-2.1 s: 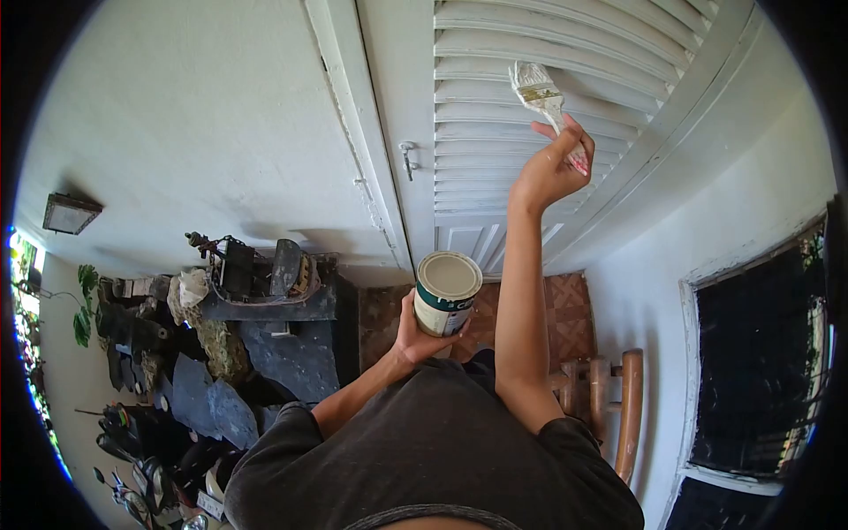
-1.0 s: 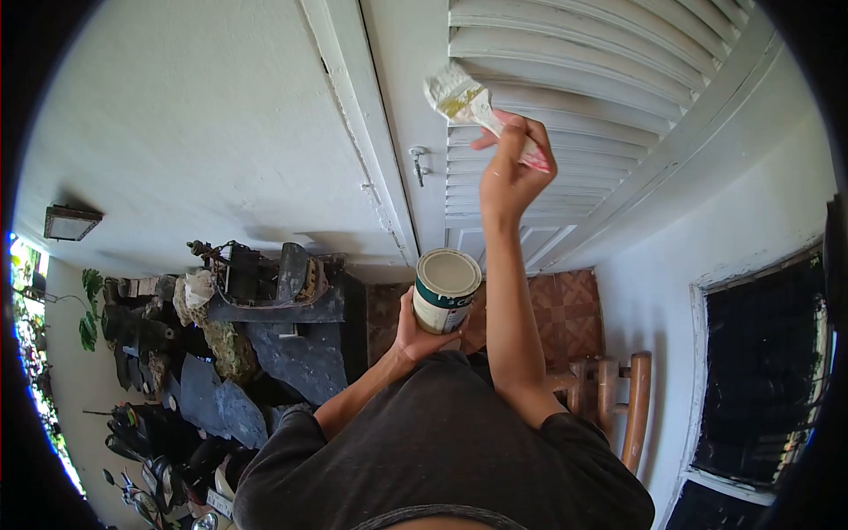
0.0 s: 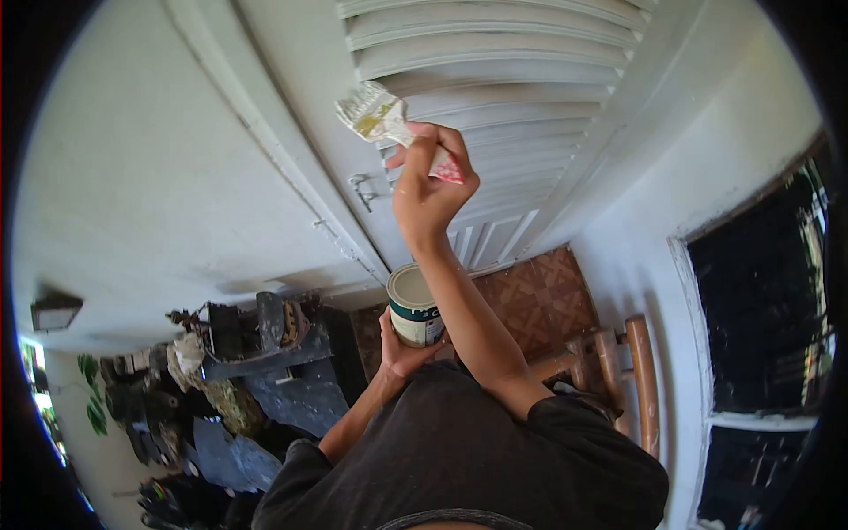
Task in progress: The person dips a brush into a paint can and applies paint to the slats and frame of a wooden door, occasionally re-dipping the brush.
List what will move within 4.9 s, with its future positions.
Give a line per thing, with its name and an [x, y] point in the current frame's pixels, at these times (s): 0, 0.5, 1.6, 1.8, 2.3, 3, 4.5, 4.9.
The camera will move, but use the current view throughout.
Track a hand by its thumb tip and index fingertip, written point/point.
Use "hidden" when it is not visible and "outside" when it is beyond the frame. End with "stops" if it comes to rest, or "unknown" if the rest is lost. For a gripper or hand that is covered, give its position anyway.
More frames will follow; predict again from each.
green and cream paint can: [413, 305] [413, 298] [450, 286] [458, 289] [462, 268] [469, 248] [465, 249] [498, 255]
paintbrush with red-tipped handle: [399, 131] [647, 110] [606, 318] [607, 307] [588, 284] [527, 293] [563, 268] [602, 264]
left hand: [390, 307]/[426, 298] [388, 299]/[432, 291] [428, 274]/[470, 277] [439, 276]/[480, 279] [437, 259]/[486, 257] [430, 244]/[482, 236] [439, 245]/[482, 236] [473, 246]/[515, 247]
right hand: [425, 128]/[415, 125] [656, 114]/[653, 110] [626, 322]/[617, 319] [632, 317]/[620, 314] [584, 271]/[582, 270] [493, 302]/[504, 286] [549, 252]/[552, 256] [608, 246]/[605, 266]

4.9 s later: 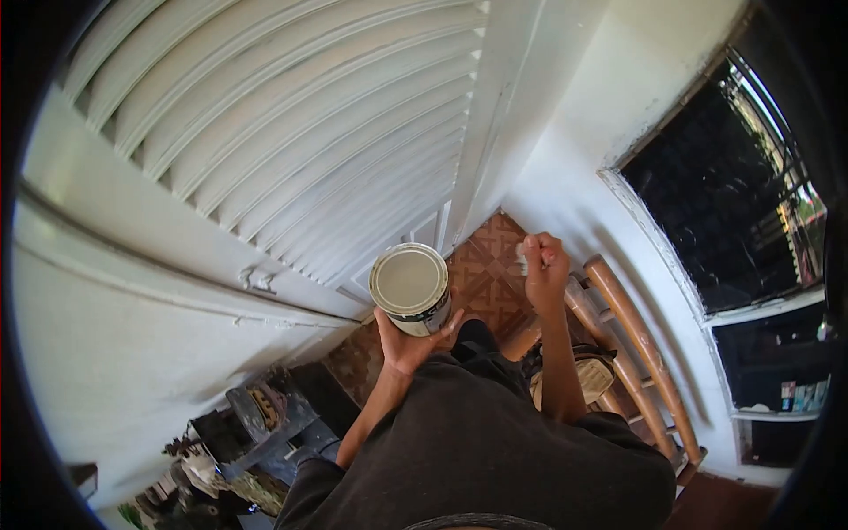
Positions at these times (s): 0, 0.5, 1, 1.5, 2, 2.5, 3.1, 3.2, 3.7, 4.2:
green and cream paint can: [412, 289] [469, 230] [503, 204] [497, 208] [499, 211] [509, 193] [487, 209] [480, 211] [454, 245] [438, 284]
paintbrush with red-tipped handle: [526, 258] [591, 201] [600, 174] [598, 172] [597, 170] [595, 169] [584, 118] [586, 99] [557, 121] [513, 186]
left hand: [383, 291]/[427, 272] [444, 232]/[483, 221] [481, 203]/[514, 189] [474, 216]/[506, 191] [478, 221]/[501, 199] [488, 198]/[518, 175] [460, 219]/[485, 186] [455, 227]/[477, 192] [426, 271]/[446, 231] [408, 310]/[427, 270]
right hand: [527, 236]/[530, 258] [605, 184]/[605, 200] [591, 167]/[589, 168] [581, 161]/[586, 171] [581, 180]/[582, 181] [598, 158]/[596, 160] [605, 111]/[596, 113] [612, 92]/[601, 95] [593, 97]/[570, 102] [540, 150]/[522, 153]

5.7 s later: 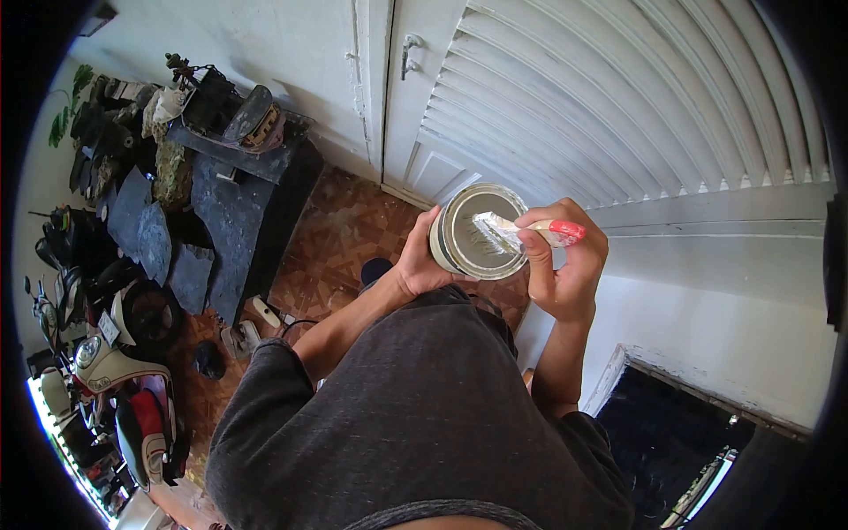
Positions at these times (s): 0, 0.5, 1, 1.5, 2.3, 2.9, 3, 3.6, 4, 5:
green and cream paint can: [481, 232] [486, 239] [487, 234] [478, 225] [480, 224] [493, 219] [496, 214] [553, 194] [559, 198] [593, 190]
paintbrush with red-tipped handle: [523, 233] [514, 233] [546, 230] [560, 218] [574, 215] [603, 222] [617, 225] [660, 242] [668, 246] [805, 232]
left hand: [433, 203]/[479, 210] [443, 205]/[488, 215] [440, 204]/[484, 212] [435, 197]/[479, 205] [436, 197]/[480, 204] [457, 196]/[502, 202] [461, 190]/[505, 199] [524, 164]/[570, 184] [529, 171]/[578, 192] [564, 156]/[607, 184]
right hand: [518, 225]/[527, 232] [502, 226]/[516, 231] [557, 221]/[557, 226] [608, 221]/[593, 212] [621, 218]/[605, 217] [648, 231]/[632, 228] [660, 235]/[642, 231] [691, 265]/[683, 265] [696, 273]/[683, 266] [812, 298]/[801, 278]

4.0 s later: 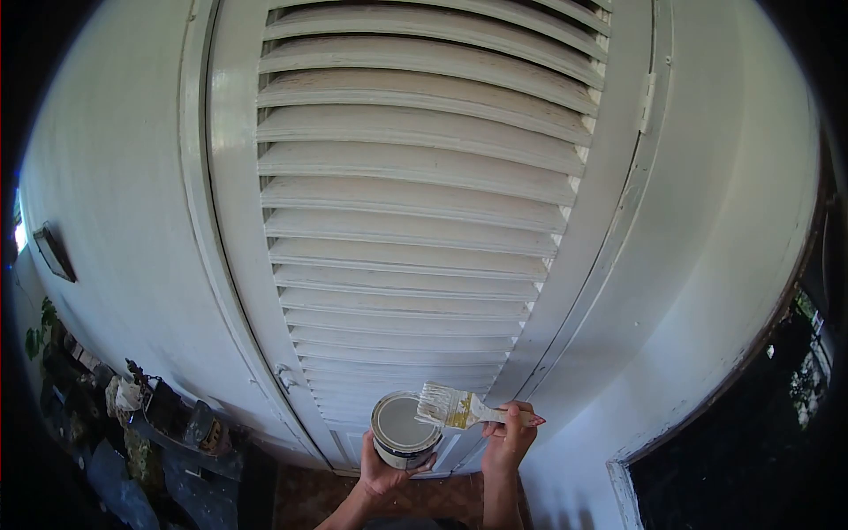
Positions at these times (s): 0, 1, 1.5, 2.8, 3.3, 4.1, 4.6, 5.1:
green and cream paint can: [405, 429] [418, 413] [412, 428] [373, 436] [363, 427] [384, 435] stops
paintbrush with red-tipped handle: [477, 411] [545, 299] [598, 161] [504, 105] [377, 131] [504, 101] [316, 117] [571, 117]
left hand: [374, 425]/[417, 418] [383, 406]/[428, 402] [379, 422]/[424, 418] [346, 423]/[387, 425] [336, 417]/[378, 418] [355, 422]/[395, 426] stops
right hand: [512, 407]/[506, 409] [599, 315]/[583, 318] [624, 174]/[617, 181] [527, 91]/[530, 120] [394, 159]/[370, 127] [503, 102]/[508, 92] [330, 146]/[318, 126] [573, 120]/[580, 111]

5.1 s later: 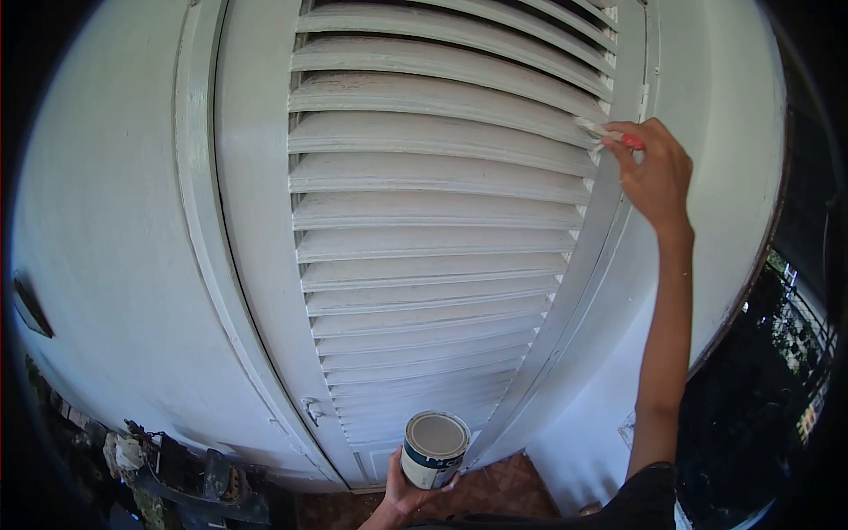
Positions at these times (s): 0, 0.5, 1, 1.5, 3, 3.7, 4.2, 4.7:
green and cream paint can: [435, 449] [431, 454] [437, 448] [453, 456] [464, 443] [468, 444] [461, 447] [431, 453]
paintbrush with red-tipped handle: [608, 135] [461, 146] [614, 137] [616, 115] [616, 154] [543, 140] [600, 152] [388, 100]
left hand: [403, 446]/[442, 441] [396, 450]/[438, 445] [405, 443]/[446, 439] [421, 452]/[462, 448] [436, 447]/[472, 436] [440, 445]/[475, 437] [428, 446]/[464, 441] [398, 453]/[433, 447]
right hand: [611, 138]/[616, 130] [474, 167]/[454, 143] [617, 144]/[618, 135] [621, 113]/[617, 113] [635, 174]/[627, 153] [549, 148]/[541, 138] [610, 169]/[606, 149] [411, 112]/[392, 98]

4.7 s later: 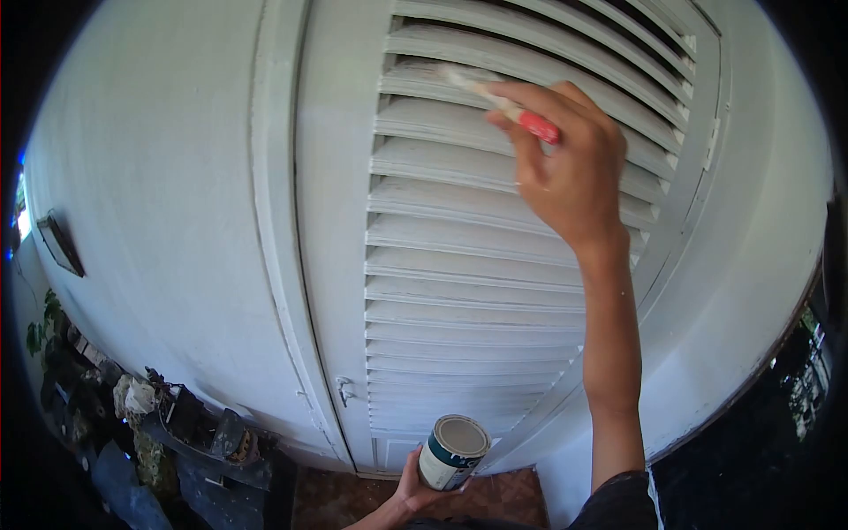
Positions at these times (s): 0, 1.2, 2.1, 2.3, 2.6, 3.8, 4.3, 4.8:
green and cream paint can: [453, 452] [424, 467] [424, 466] [425, 467] [421, 463] [411, 465] [412, 466] [409, 459]
paintbrush with red-tipped handle: [493, 98] [459, 59] [384, 74] [396, 78] [424, 96] [438, 165] [422, 133] [438, 101]
left hand: [421, 447]/[456, 447] [391, 462]/[426, 461] [391, 461]/[428, 460] [390, 463]/[426, 462] [387, 460]/[423, 458] [378, 461]/[415, 460] [379, 461]/[418, 463] [375, 457]/[414, 456]
right hand: [513, 113]/[498, 96] [470, 65]/[452, 49] [398, 80]/[391, 70] [417, 90]/[396, 77] [452, 116]/[408, 87] [449, 188]/[429, 158] [430, 142]/[408, 121] [429, 106]/[427, 99]

